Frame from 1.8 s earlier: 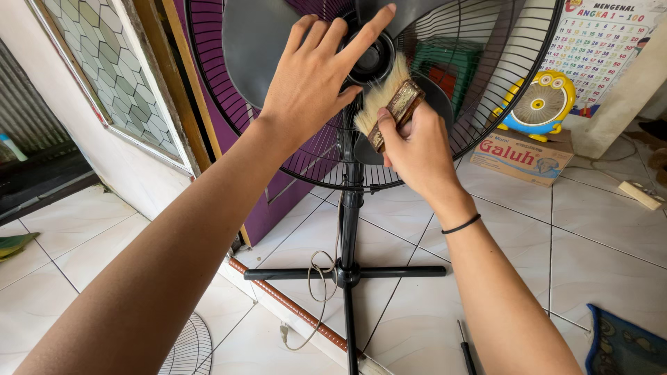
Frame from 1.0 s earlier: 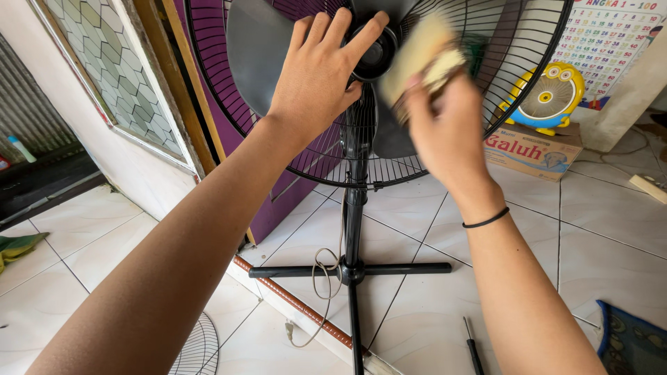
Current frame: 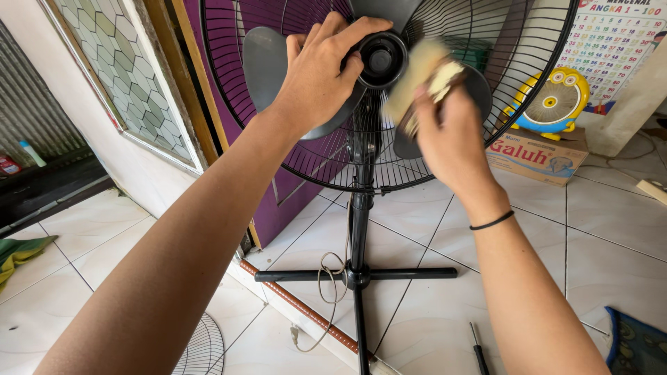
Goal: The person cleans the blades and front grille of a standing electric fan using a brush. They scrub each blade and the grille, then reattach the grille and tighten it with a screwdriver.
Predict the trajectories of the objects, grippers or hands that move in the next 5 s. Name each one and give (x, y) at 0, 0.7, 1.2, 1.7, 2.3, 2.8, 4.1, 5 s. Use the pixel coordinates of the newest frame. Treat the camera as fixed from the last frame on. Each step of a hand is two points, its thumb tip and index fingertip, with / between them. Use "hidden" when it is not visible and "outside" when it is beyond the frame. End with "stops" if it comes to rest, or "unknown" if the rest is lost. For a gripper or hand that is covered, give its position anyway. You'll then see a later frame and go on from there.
wide paintbrush with pale bristles: (425, 87) (405, 102) (438, 64) (430, 65) (425, 66) (428, 64) (395, 110) (384, 124)
left hand: (351, 61)/(384, 26) (347, 81)/(382, 26) (346, 84)/(362, 21) (369, 89)/(392, 21) (377, 86)/(389, 19) (361, 94)/(371, 28) (357, 84)/(370, 17) (356, 86)/(403, 16)
right hand: (417, 84)/(424, 69) (397, 112)/(408, 143) (429, 80)/(433, 74) (428, 75)/(447, 54) (423, 68)/(438, 67) (422, 64)/(431, 73) (402, 105)/(410, 111) (388, 118)/(400, 106)

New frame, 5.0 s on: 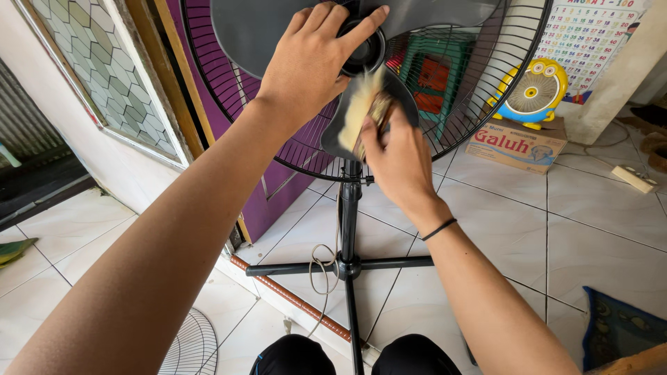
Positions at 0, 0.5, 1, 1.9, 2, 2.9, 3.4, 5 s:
wide paintbrush with pale bristles: (367, 115) (353, 143) (364, 119) (298, 134) (295, 137) (295, 141) (315, 156) (421, 118)
right hand: (370, 107)/(383, 96) (353, 142)/(353, 149) (357, 132)/(361, 141) (288, 125)/(297, 116) (287, 127)/(296, 119) (287, 129)/(291, 123) (330, 167)/(327, 152) (419, 120)/(430, 105)

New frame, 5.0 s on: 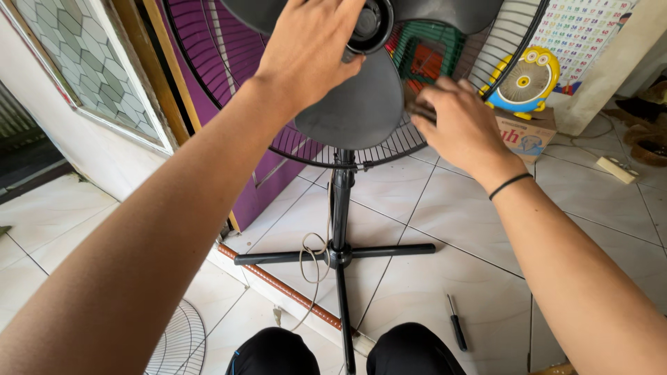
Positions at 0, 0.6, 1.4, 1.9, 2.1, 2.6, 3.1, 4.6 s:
wide paintbrush with pale bristles: (419, 106) (389, 80) (380, 66) (371, 89) (372, 83) (377, 61) (383, 66) (366, 94)
left hand: (360, 59)/outside (342, 60)/outside (340, 63)/outside (336, 44)/outside (345, 64)/outside (338, 59)/outside (343, 78)/(339, 3) (346, 56)/outside
right hand: (416, 109)/(428, 93) (390, 60)/(408, 44) (390, 53)/(403, 51) (380, 65)/(394, 69) (380, 59)/(393, 60) (381, 55)/(392, 56) (388, 51)/(401, 61) (363, 104)/(376, 100)

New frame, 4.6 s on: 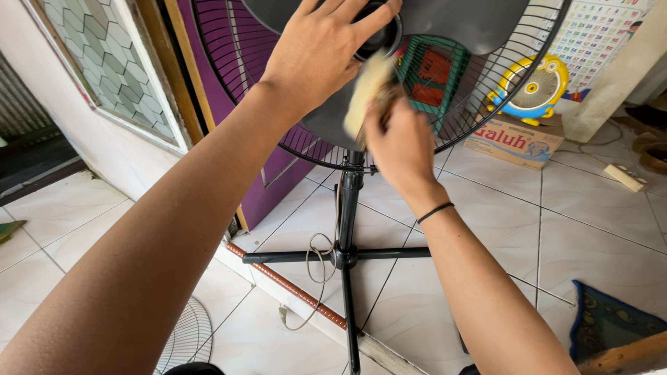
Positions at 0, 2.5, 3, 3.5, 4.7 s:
wide paintbrush with pale bristles: (374, 97) hidden outside outside outside
black standing fan with grey blades: (375, 31) (376, 55) (376, 55) (377, 56) (372, 50)
left hand: (355, 59)/outside outside outside outside outside

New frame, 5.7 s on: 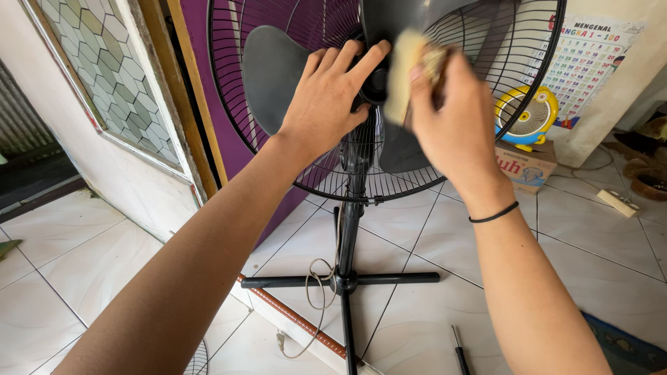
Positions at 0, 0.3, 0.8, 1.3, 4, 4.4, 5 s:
wide paintbrush with pale bristles: (417, 76) (405, 99) (392, 109) (394, 123) hidden (441, 5) (454, 61)
black standing fan with grey blades: (375, 81) (379, 84) (377, 73) (379, 76) (389, 79) (391, 80) (383, 80)
left hand: (362, 107)/(386, 41) (367, 108)/(388, 42) (364, 126)/(353, 54) (358, 100)/(395, 26) (372, 103)/(387, 49) (376, 108)/(396, 48) (362, 96)/(396, 49)
right hand: (406, 86)/(423, 89) (407, 92)/(426, 100) (396, 95)/(409, 100) (398, 102)/(412, 107) unknown

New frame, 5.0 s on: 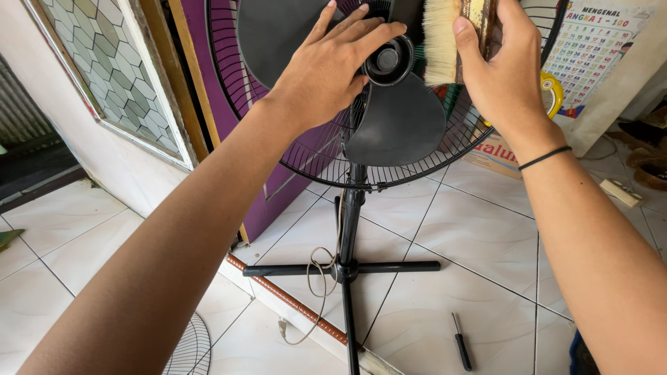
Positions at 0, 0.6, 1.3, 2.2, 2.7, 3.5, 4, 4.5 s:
wide paintbrush with pale bristles: (460, 36) (453, 23) (441, 43) (390, 236) (360, 207) (360, 205) (349, 222) (280, 280)
black standing fan with grey blades: (386, 60) (381, 56) (381, 55) (377, 87) (372, 98) (367, 105) (339, 127) (339, 127)
left hand: (365, 75)/(400, 26) (363, 73)/(400, 22) (362, 71)/(401, 23) (354, 219)/(339, 189) (350, 214)/(341, 182) (349, 206)/(345, 182) (327, 213)/(313, 187) (241, 260)/(228, 243)
right hand: (457, 24)/(466, 10) (446, 25)/(458, 10) (445, 39)/(464, 24) (383, 203)/(392, 201) (350, 184)/(362, 177) (350, 175)/(360, 170) (337, 191)/(349, 181) (267, 253)/(272, 240)

